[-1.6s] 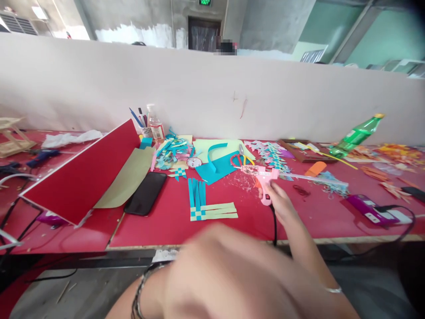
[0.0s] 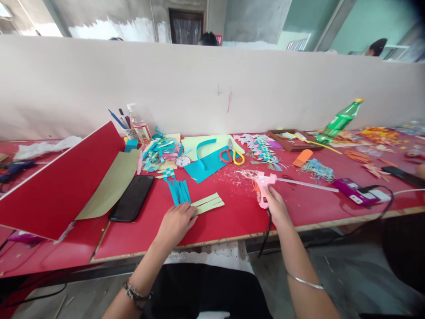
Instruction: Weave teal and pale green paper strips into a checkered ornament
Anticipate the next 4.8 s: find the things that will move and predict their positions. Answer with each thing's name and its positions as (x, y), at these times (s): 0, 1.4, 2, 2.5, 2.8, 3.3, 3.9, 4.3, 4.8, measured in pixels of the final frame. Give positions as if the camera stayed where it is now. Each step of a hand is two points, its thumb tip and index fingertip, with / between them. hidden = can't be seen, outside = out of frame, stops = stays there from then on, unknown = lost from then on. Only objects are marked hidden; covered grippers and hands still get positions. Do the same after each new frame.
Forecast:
pink hot glue gun: (262, 183) (264, 181) (259, 181) (253, 174) (250, 176) stops
woven teal and pale green paper strips: (190, 203) (195, 193) (181, 214) (172, 209) (185, 213) (192, 218) stops
left hand: (195, 216)/(195, 212) (186, 191)/(187, 197) (172, 209)/(171, 210) (162, 212)/(162, 209) (174, 216)/(175, 216) (180, 227)/(184, 219) (185, 230)/(187, 218) (185, 228)/(189, 217) (188, 225)/(190, 218)
right hand: (262, 186)/(260, 194) (265, 186)/(262, 195) (260, 184)/(258, 189) (252, 177)/(254, 181) (251, 177)/(255, 182) (202, 228)/(196, 217) (207, 229)/(198, 225) (208, 224)/(200, 215) (206, 224)/(202, 218)

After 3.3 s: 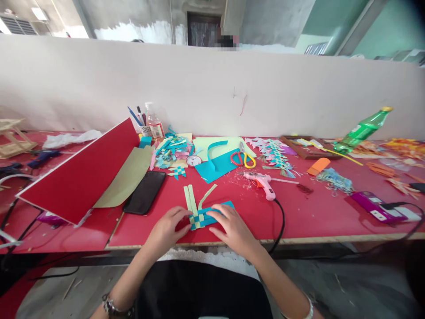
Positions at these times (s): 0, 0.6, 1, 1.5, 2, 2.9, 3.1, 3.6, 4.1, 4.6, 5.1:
woven teal and pale green paper strips: (201, 217) (201, 216) (202, 216) (202, 216) (203, 216) (203, 215) (203, 214) (203, 214) (203, 214) (206, 215) (210, 214)
left hand: (190, 225)/(194, 217) (194, 228)/(197, 217) (194, 226)/(198, 216) (197, 223)/(199, 217) (199, 220)/(202, 208) (199, 221)/(204, 207) (200, 221)/(204, 208) (200, 221)/(201, 204) (199, 221)/(199, 201) (205, 218)/(209, 211) (210, 209)/(205, 209)
right hand: (212, 227)/(206, 216) (216, 230)/(207, 224) (217, 225)/(210, 215) (215, 224)/(211, 217) (211, 214)/(208, 208) (208, 204)/(200, 200) (207, 198)/(198, 194) (206, 196)/(199, 191) (206, 196)/(201, 186) (225, 213)/(222, 208) (226, 199)/(221, 198)

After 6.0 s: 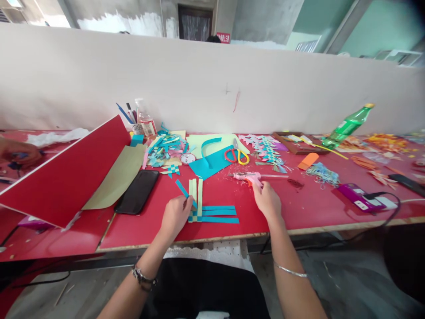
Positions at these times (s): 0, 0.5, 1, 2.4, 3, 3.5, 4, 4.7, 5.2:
pink hot glue gun: (253, 179) (234, 192) (226, 195) (235, 196) (240, 197) (249, 198) (257, 199) (268, 198) (268, 187)
left hand: (192, 197)/(193, 208) (191, 196)/(192, 205) (191, 196)/(192, 207) (190, 196)/(193, 206) (190, 196)/(193, 205) (190, 196)/(193, 206) (191, 196)/(192, 206) (190, 196)/(192, 206) (193, 208)/(197, 210)
right hand: (256, 185)/(260, 187) (233, 207)/(246, 198) (229, 211)/(238, 201) (242, 210)/(248, 203) (247, 212)/(253, 204) (256, 212)/(263, 205) (264, 214)/(270, 207) (276, 215)/(283, 208) (272, 195)/(280, 193)

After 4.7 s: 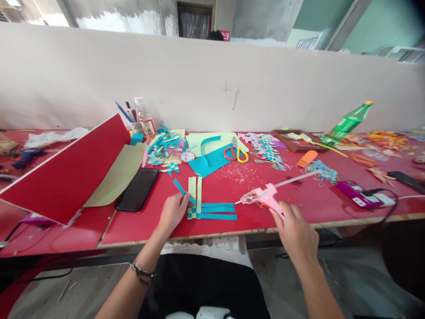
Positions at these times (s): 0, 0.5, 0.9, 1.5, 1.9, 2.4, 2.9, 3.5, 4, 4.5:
pink hot glue gun: (266, 195) (266, 184) stops
left hand: (189, 193)/(191, 203) (192, 204)/(195, 206) (192, 210)/(197, 208) (193, 211)/(198, 208) (193, 212)/(198, 208) (193, 212)/(197, 209) (193, 211)/(197, 208) (195, 216)/(194, 207) (194, 217)/(191, 209) (193, 219)/(193, 214)
right hand: (274, 211)/(280, 204) (270, 192)/(278, 190) (214, 210)/(210, 200) (208, 218)/(210, 208) (216, 214)/(217, 204) (220, 216)/(220, 207) (227, 216)/(228, 208) (225, 214)/(224, 203) (223, 214)/(219, 209) (223, 213)/(220, 215)

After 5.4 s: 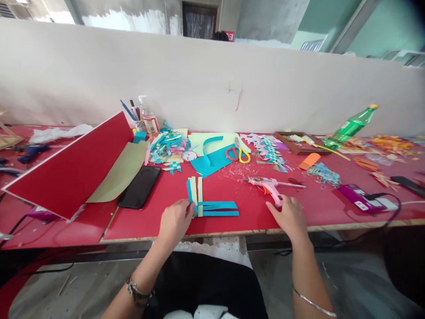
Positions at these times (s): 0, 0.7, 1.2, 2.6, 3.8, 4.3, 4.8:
pink hot glue gun: (268, 185) (249, 195) (231, 200) (252, 203) (277, 180) (257, 179) (255, 180)
left hand: (193, 204)/(189, 213) (192, 204)/(187, 214) (191, 204)/(187, 214) (191, 204)/(186, 213) (197, 208)/(195, 209) (195, 219)/(201, 213) (195, 220)/(202, 215)
right hand: (271, 200)/(280, 196) (245, 215)/(260, 204) (236, 216)/(242, 205) (260, 218)/(265, 207) (275, 195)/(286, 188) (254, 194)/(254, 187) (212, 224)/(207, 216)

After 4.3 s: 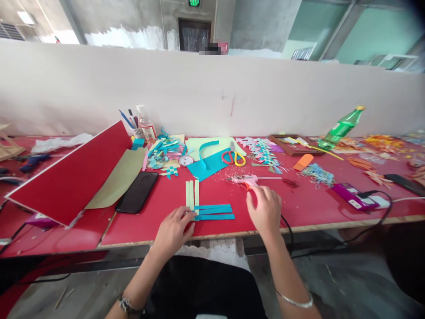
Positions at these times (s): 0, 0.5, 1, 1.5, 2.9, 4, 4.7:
woven teal and pale green paper strips: (197, 211) (196, 212) (196, 212) (194, 209) (187, 207) (191, 199) (192, 199)
left hand: (190, 223)/(196, 216) (190, 224)/(197, 218) (190, 224)/(195, 219) (191, 217)/(188, 206) (184, 200)/(185, 198) (194, 188)/(195, 187) (217, 185)/(219, 186)
right hand: (247, 195)/(247, 189) (207, 227)/(202, 218) (226, 223)/(224, 218) (242, 218)/(242, 207) (203, 184)/(199, 175) (255, 190)/(260, 186) (260, 192)/(261, 189)

